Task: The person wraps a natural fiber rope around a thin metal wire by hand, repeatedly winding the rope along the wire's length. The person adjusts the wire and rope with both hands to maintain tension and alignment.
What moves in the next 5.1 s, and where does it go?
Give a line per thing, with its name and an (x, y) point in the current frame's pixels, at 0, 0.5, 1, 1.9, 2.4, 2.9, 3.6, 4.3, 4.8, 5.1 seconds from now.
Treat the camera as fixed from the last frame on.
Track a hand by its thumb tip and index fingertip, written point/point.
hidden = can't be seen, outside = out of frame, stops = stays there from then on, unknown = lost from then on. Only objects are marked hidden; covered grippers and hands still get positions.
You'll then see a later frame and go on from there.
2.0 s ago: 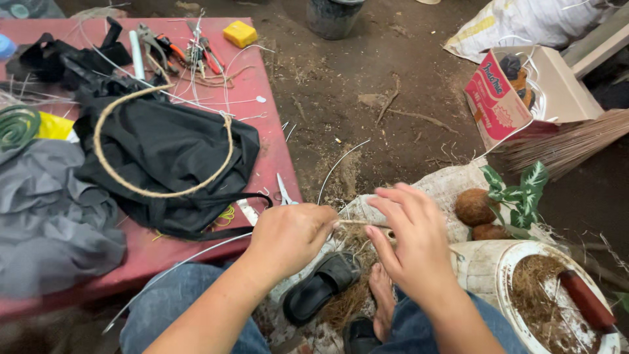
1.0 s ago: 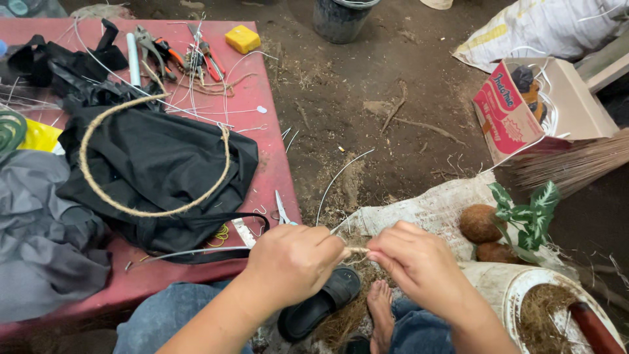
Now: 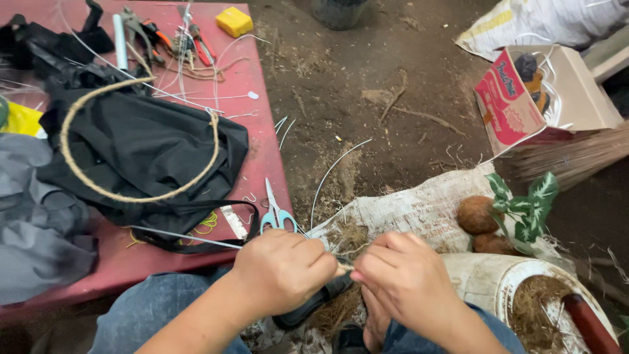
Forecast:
thin metal wire partly wrapped in jute rope: (345, 266) (330, 256) (347, 264) (312, 273) (324, 272) (324, 267) (327, 261) (322, 242) (321, 239) (329, 241)
left hand: (338, 272)/(315, 272) (318, 265)/(293, 265) (322, 279)/(319, 272) (284, 288)/(277, 280) (298, 288)/(290, 284) (313, 275)/(295, 278) (314, 272)/(300, 272) (311, 255)/(308, 244) (319, 255)/(309, 248) (319, 246)/(310, 248)
right hand: (354, 278)/(364, 274) (403, 268)/(399, 258) (399, 269)/(397, 265) (402, 281)/(409, 283) (402, 275)/(404, 274) (339, 318)/(339, 280) (327, 277)/(319, 278) (321, 268)/(322, 260) (326, 242)/(330, 237) (355, 215)/(358, 214)

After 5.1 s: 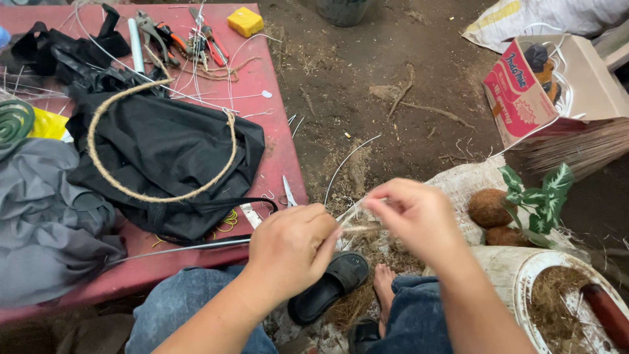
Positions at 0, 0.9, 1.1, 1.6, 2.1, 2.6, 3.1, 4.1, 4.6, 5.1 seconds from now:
thin metal wire partly wrapped in jute rope: (345, 229) (329, 227) (324, 227) (322, 221) (325, 227) (327, 227) (320, 225) (313, 219) (330, 230) (337, 242)
left hand: (336, 233)/(327, 236) (318, 231)/(311, 229) (312, 230)/(308, 230) (309, 229)/(307, 212) (321, 230)/(312, 228) (317, 232)/(307, 231) (309, 228)/(297, 228) (302, 225)/(302, 209) (325, 240)/(322, 235) (335, 246)/(327, 247)
right hand: (369, 205)/(371, 204) (337, 262)/(340, 216) (328, 234)/(318, 225) (317, 237)/(303, 246) (332, 219)/(345, 222) (379, 202)/(380, 202) (406, 225)/(395, 219) (311, 242)/(307, 240) (332, 236)/(341, 233) (341, 228)/(352, 222)

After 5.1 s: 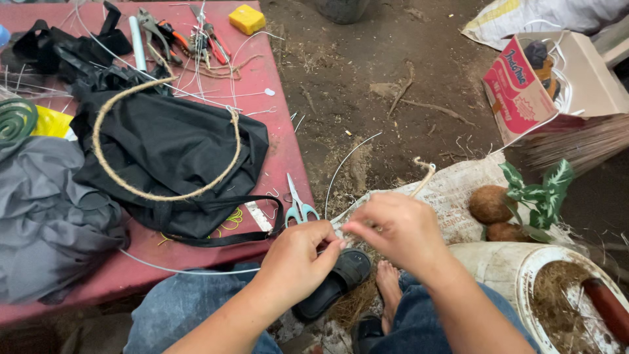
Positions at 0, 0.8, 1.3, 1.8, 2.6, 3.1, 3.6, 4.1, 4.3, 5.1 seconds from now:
thin metal wire partly wrapped in jute rope: (343, 242) (337, 253) (341, 258) (344, 255) (357, 280) (415, 316) outside (369, 273) (373, 264) (365, 250)
left hand: (342, 245)/(333, 247) (332, 256)/(325, 261) (339, 260)/(325, 260) (339, 265)/(321, 263) (348, 295)/(337, 283) (405, 347)/(399, 337) outside (363, 277)/(361, 282) (368, 271)/(362, 277) (360, 259)/(353, 264)
right hand: (347, 228)/(358, 221) (408, 233)/(411, 212) (345, 265)/(356, 254) (359, 260)/(370, 242) (430, 269)/(440, 267) (503, 296)/(495, 289) outside/(618, 318) (385, 282)/(379, 262) (382, 262)/(377, 256) (375, 258)/(376, 260)

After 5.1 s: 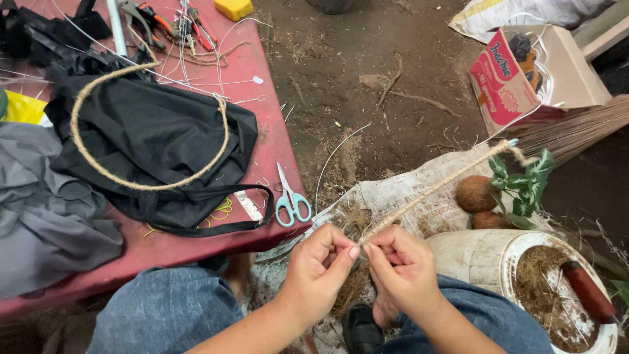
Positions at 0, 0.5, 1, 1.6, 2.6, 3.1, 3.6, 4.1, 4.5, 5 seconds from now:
thin metal wire partly wrapped in jute rope: (361, 242) (370, 262) (363, 257) (362, 241) (374, 238) (386, 246) (416, 237) (505, 238) (526, 295) outside
left hand: (356, 251)/(349, 256) (367, 267)/(356, 275) (359, 267)/(355, 272) (357, 249)/(353, 257) (369, 248)/(368, 250) (386, 254)/(377, 255) (412, 243)/(402, 241) (498, 244)/(483, 243) (512, 330)/(510, 321) outside
right hand: (370, 250)/(371, 252) (371, 251)/(369, 248) (365, 255)/(378, 252) (375, 268)/(368, 272) (374, 247)/(377, 246) (389, 255)/(393, 256) (416, 245)/(418, 249) (504, 244)/(499, 246) (498, 298)/(494, 297) outside

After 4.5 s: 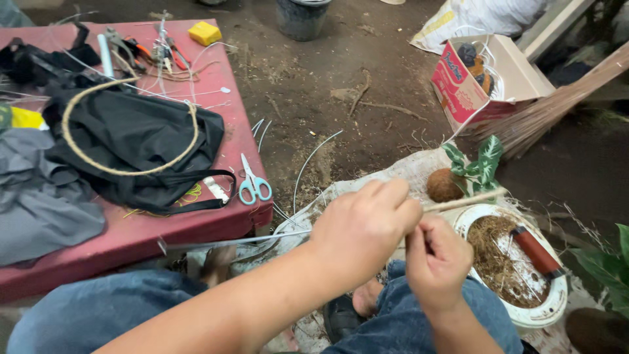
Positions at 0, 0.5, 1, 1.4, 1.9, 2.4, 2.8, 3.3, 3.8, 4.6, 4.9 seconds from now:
thin metal wire partly wrapped in jute rope: (423, 209) (380, 274) (301, 277) (302, 273) (297, 259) (290, 259) stops
left hand: (405, 229)/(402, 222) (375, 324)/(374, 300) (286, 312)/(291, 288) (289, 283)/(290, 281) (288, 266)/(280, 272) (277, 270)/(275, 268) (280, 271)/(278, 268) (280, 267)/(278, 268) (281, 261)/(270, 275) (272, 272)/(274, 263) (273, 269)/(276, 269)
right hand: (413, 222)/(410, 222) (386, 282)/(380, 286) (309, 283)/(302, 286) (308, 277)/(306, 284) (307, 268)/(299, 275) (299, 255)/(296, 266) (302, 257)/(298, 267) (295, 270)/(294, 273) (297, 266)/(289, 267) (294, 266)/(288, 271) (294, 267)/(286, 272)

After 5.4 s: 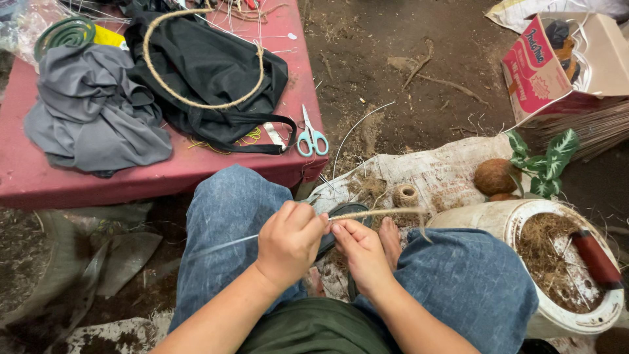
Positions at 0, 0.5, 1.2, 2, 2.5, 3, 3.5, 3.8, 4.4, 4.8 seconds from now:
left hand: (328, 220)/(320, 228) (323, 223)/(320, 221) (324, 218)/(322, 217) (325, 218)/(319, 227) (318, 231)/(321, 224) (324, 228)/(322, 226) (327, 225)/(321, 227) (329, 225)/(324, 225) (320, 213)/(316, 217) (320, 221)/(319, 221)
right hand: (335, 228)/(325, 230) (337, 225)/(336, 238) (338, 223)/(335, 234) (334, 220)/(332, 232) (331, 227)/(331, 240) (332, 225)/(330, 239) (342, 216)/(343, 232) (342, 220)/(341, 234) (337, 222)/(333, 220) (333, 221)/(330, 220)

